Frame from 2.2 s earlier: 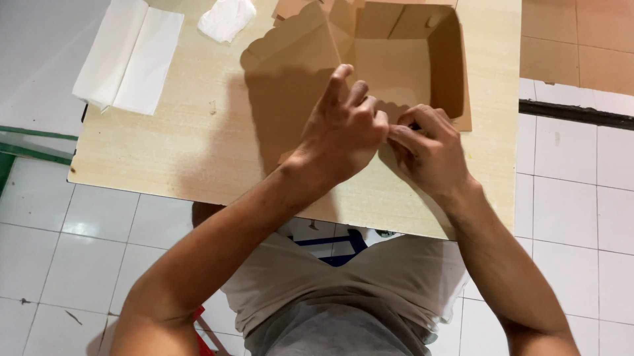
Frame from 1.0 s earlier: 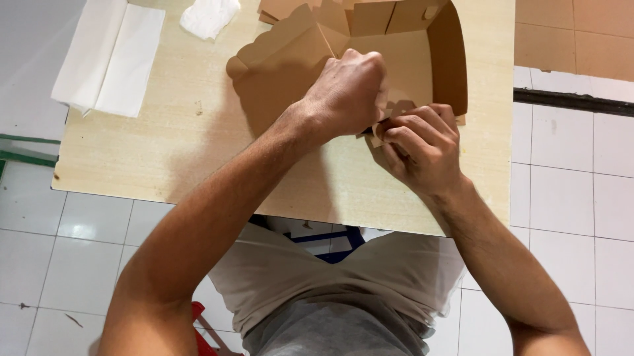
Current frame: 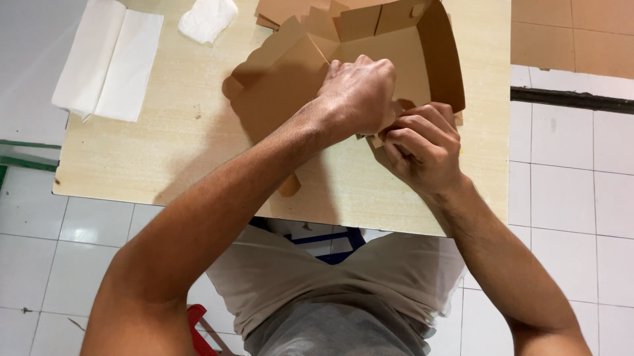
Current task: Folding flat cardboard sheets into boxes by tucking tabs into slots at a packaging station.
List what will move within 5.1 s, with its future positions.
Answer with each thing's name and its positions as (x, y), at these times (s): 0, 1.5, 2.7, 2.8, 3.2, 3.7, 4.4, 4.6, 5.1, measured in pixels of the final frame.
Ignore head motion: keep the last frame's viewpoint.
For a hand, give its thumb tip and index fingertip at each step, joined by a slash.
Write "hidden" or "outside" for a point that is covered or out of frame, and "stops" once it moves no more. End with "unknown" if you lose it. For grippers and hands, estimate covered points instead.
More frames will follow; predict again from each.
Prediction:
left hand: (402, 104)/(380, 102) (390, 104)/(377, 106) (387, 111)/(376, 109) (388, 108)/(377, 108) (385, 106)/(380, 111) (384, 114)/(374, 117) (390, 109)/(387, 112) stops

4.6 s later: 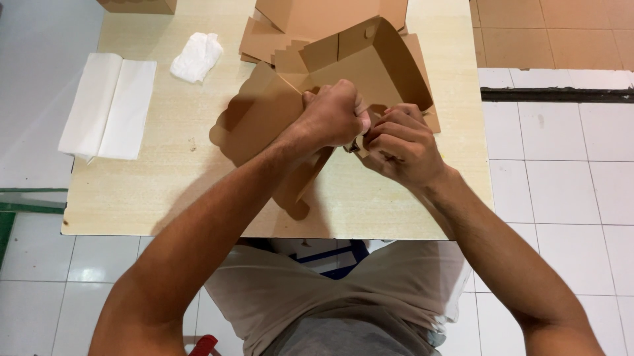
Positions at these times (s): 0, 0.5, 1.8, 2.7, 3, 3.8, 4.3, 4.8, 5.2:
left hand: (367, 123)/(366, 127) (367, 121)/(365, 125) (367, 120)/(369, 120) (370, 122)/(369, 125) (368, 122)/(369, 126) (345, 130)/(354, 121) (348, 137)/(354, 131) (343, 130)/(350, 137) (343, 134)/(353, 136)
right hand: (356, 143)/(370, 153) (356, 140)/(370, 150) (361, 137)/(369, 149) (362, 137)/(366, 146) (365, 142)/(363, 148) (357, 139)/(360, 143) stops

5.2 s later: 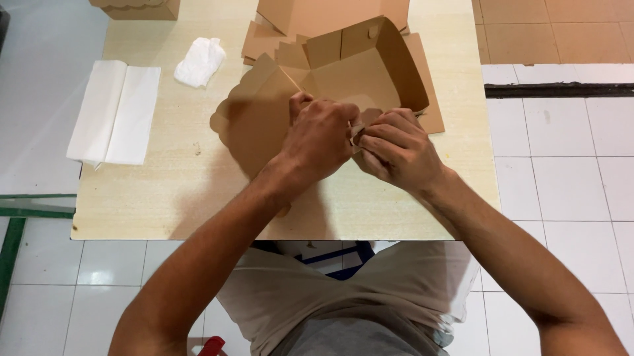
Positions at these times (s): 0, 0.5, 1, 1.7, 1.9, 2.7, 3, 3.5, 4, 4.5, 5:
left hand: (346, 135)/(355, 138) (349, 131)/(358, 136) (344, 131)/(355, 137) (344, 125)/(352, 137) (338, 129)/(344, 134) (333, 132)/(335, 133) (326, 120)/(336, 134) (327, 125)/(339, 131) (332, 123)/(331, 124) (332, 124)/(338, 130) (332, 128)/(342, 124)
right hand: (358, 142)/(360, 146) (359, 144)/(363, 149) (357, 141)/(361, 148) (361, 138)/(360, 146) (354, 138)/(356, 148) (351, 147)/(336, 138) (348, 152)/(334, 143) (348, 153)/(337, 144) (347, 150)/(336, 141) (345, 148)/(337, 145) (345, 147)/(341, 151)

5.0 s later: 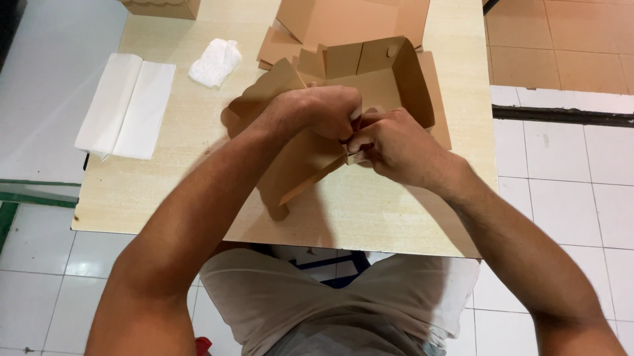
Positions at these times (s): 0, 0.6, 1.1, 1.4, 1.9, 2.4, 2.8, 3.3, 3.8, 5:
brown cardboard box with scalloped lid: (335, 99) (335, 101) (333, 103) (336, 103) (341, 115) (341, 118) (345, 119) (348, 121) (348, 121) (268, 171)
left hand: (341, 137)/(350, 134) (341, 133)/(355, 144) (344, 123)/(336, 119) (350, 149)/(355, 139) (349, 187)/(343, 152) (381, 257)/(382, 259) (376, 249)/(378, 252) (365, 234)/(368, 239) (364, 231)/(368, 234) (209, 250)/(218, 253)
right hand: (354, 157)/(350, 161) (353, 157)/(361, 156) (349, 157)/(351, 156) (349, 150)/(360, 149) (349, 154)/(357, 153) (371, 154)/(363, 156) (373, 156)/(362, 156) (413, 160)/(402, 130) (405, 164)/(395, 139) (391, 169)/(391, 157)

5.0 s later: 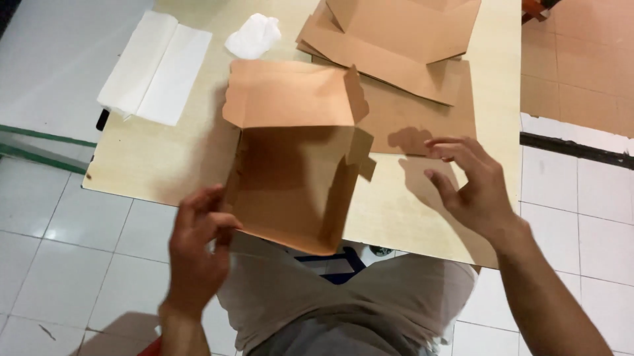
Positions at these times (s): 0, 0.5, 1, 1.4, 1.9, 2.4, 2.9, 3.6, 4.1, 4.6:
brown cardboard box with scalloped lid: (295, 153) (292, 157) (297, 143) (279, 137) (310, 136) (317, 129) (322, 130) (331, 132) (347, 123) (333, 126)
left hand: (230, 225)/(240, 228) (317, 254)/(305, 222) (298, 222)/(304, 229) (297, 210)/(303, 209) (306, 199)/(321, 198) (309, 188)/(321, 189) (309, 190)/(328, 189) (339, 193)/(329, 202) (373, 175)/(361, 167) (350, 168)/(350, 174)
right hand: (426, 167)/(429, 156) (342, 197)/(333, 189) (332, 183)/(340, 186) (300, 187)/(301, 185) unknown

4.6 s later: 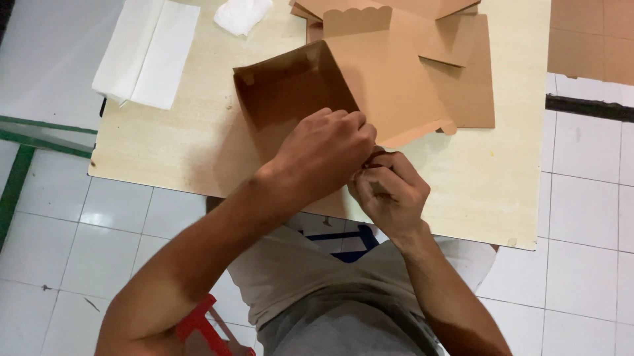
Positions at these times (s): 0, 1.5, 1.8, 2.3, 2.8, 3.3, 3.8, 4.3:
brown cardboard box with scalloped lid: (335, 99) (328, 102) (326, 102) (325, 106) stops
left hand: (352, 143)/(353, 149) (339, 161)/(349, 156) (352, 148)/(345, 157) (351, 150)/(345, 163) (348, 158)/(342, 167) (348, 164)/(343, 166) (348, 169)/(346, 166) (344, 166)/(344, 172)

